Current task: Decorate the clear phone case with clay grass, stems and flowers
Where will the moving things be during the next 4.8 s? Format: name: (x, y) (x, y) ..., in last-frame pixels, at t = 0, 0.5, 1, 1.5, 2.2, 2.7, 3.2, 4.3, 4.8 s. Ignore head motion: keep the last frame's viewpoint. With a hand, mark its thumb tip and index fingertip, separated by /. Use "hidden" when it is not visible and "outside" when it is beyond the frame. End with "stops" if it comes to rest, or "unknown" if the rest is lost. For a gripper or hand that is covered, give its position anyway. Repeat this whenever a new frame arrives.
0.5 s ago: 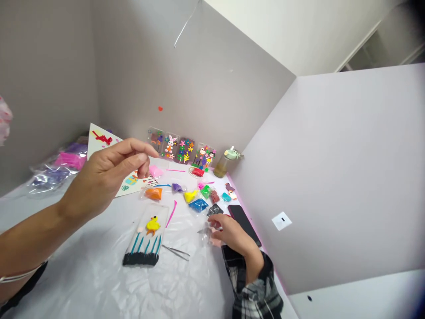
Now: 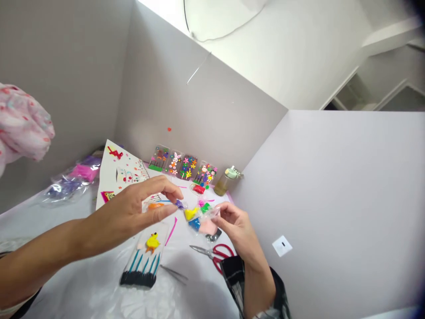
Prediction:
small bag of pale peach clay: (208, 224) (174, 206) (171, 211) (166, 216) (162, 213) (161, 214) (156, 202) (153, 175) (176, 213)
left hand: (177, 204)/(177, 203) (170, 190)/(170, 200) (170, 189)/(170, 196) (172, 193)/(171, 205) (172, 193)/(167, 205) (172, 193)/(169, 203) (163, 182)/(162, 190) (145, 161)/(142, 164) (159, 199)/(161, 185)
right hand: (211, 214)/(213, 218) (178, 198)/(184, 198) (178, 193)/(179, 203) (175, 197)/(172, 207) (173, 195)/(170, 204) (177, 194)/(177, 206) (205, 183)/(193, 183) (191, 188)/(194, 187) (178, 181)/(182, 177)

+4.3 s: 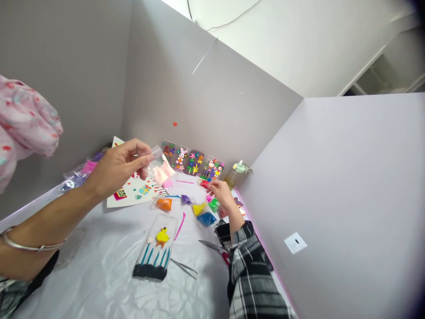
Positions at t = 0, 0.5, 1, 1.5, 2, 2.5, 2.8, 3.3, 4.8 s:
small bag of pale peach clay: (161, 170) (186, 210) stops
bag of bright pink clay: (168, 183) (168, 183) (163, 179) (171, 199) (173, 210) stops
left hand: (153, 157)/(149, 160) (167, 195)/(169, 182) (168, 189)/(172, 176) (171, 207)/(178, 195) (173, 216)/(179, 207) stops
right hand: (199, 184)/(201, 183) (186, 177)/(189, 173) unknown

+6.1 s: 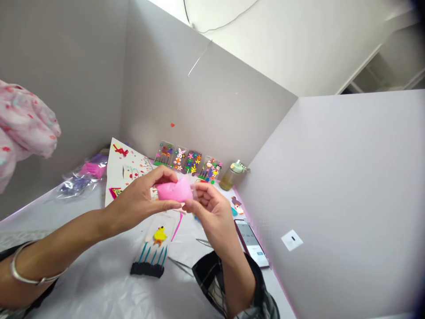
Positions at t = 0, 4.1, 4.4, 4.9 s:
bag of bright pink clay: (176, 191) (171, 205) (171, 205) (177, 207)
left hand: (183, 201)/(174, 186) (170, 217)/(172, 196) (170, 214)/(173, 195) (177, 217)/(181, 199)
right hand: (180, 200)/(185, 191) (251, 229)/(255, 223) (253, 237)/(257, 233) (234, 215)/(227, 214)

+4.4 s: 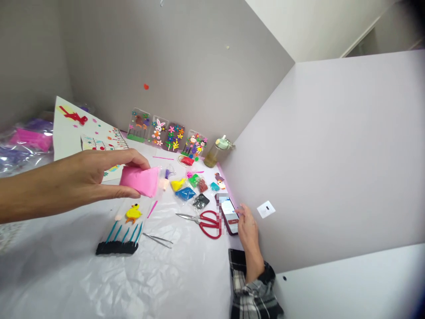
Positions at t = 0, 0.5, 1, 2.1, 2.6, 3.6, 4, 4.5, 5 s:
bag of bright pink clay: (140, 181) (145, 182) (122, 156) (133, 145) (121, 152) (137, 154) (135, 158) (128, 163) (129, 161)
left hand: (137, 190)/(143, 170) (145, 193)/(152, 174) (130, 166)/(132, 149) (128, 159)/(133, 161) (109, 148)/(112, 162) (120, 144)/(129, 146) (120, 151)/(120, 159) (101, 153)/(106, 163) (109, 155)/(113, 164)
right hand: (233, 209)/(236, 205) (214, 189)/(207, 188) (143, 157)/(143, 171) (120, 145)/(135, 172) (114, 156)/(122, 178) (139, 161)/(138, 148) (140, 161)/(135, 161) (123, 168)/(123, 157) (129, 164)/(128, 158)

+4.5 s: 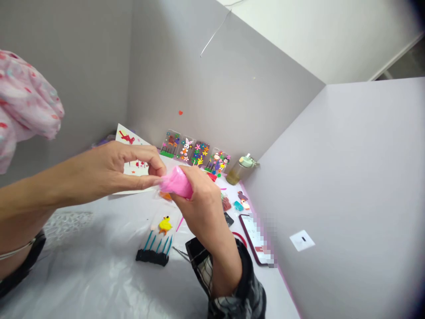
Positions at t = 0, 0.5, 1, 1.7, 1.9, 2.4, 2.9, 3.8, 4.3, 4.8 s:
bag of bright pink clay: (177, 183) (179, 181) (185, 179) (184, 181) (182, 180) (185, 195) (189, 231) (206, 231) (202, 231) (202, 231)
left hand: (161, 174)/(160, 181) (168, 176)/(167, 183) (169, 167)/(181, 164) (167, 164)/(171, 170) (168, 170)/(173, 173) (169, 182)/(173, 186) (162, 161)/(167, 165) (174, 172)/(165, 178) (180, 200)/(157, 216) (161, 217)/(146, 231)
right hand: (168, 184)/(170, 176) (173, 182)/(173, 176) (168, 186)/(171, 175) (167, 185)/(170, 172) (168, 186)/(174, 157) (172, 186)/(167, 193) (170, 199)/(169, 234) (205, 211)/(203, 215) (192, 215)/(187, 213) (170, 231)/(163, 226)

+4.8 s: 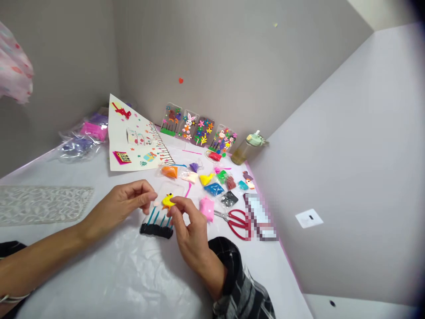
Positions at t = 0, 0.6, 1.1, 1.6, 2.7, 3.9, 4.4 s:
left hand: (162, 194)/(148, 206) (164, 204)/(160, 212) (164, 209)/(166, 207) (158, 210)/(163, 214) (158, 194)/(151, 207) (163, 208)/(162, 210) (164, 211)/(161, 219)
right hand: (173, 207)/(166, 203) (160, 214)/(160, 203) (162, 209)/(160, 212) (160, 209)/(158, 218) (170, 202)/(170, 210) (160, 211)/(161, 212) (164, 215)/(155, 213)

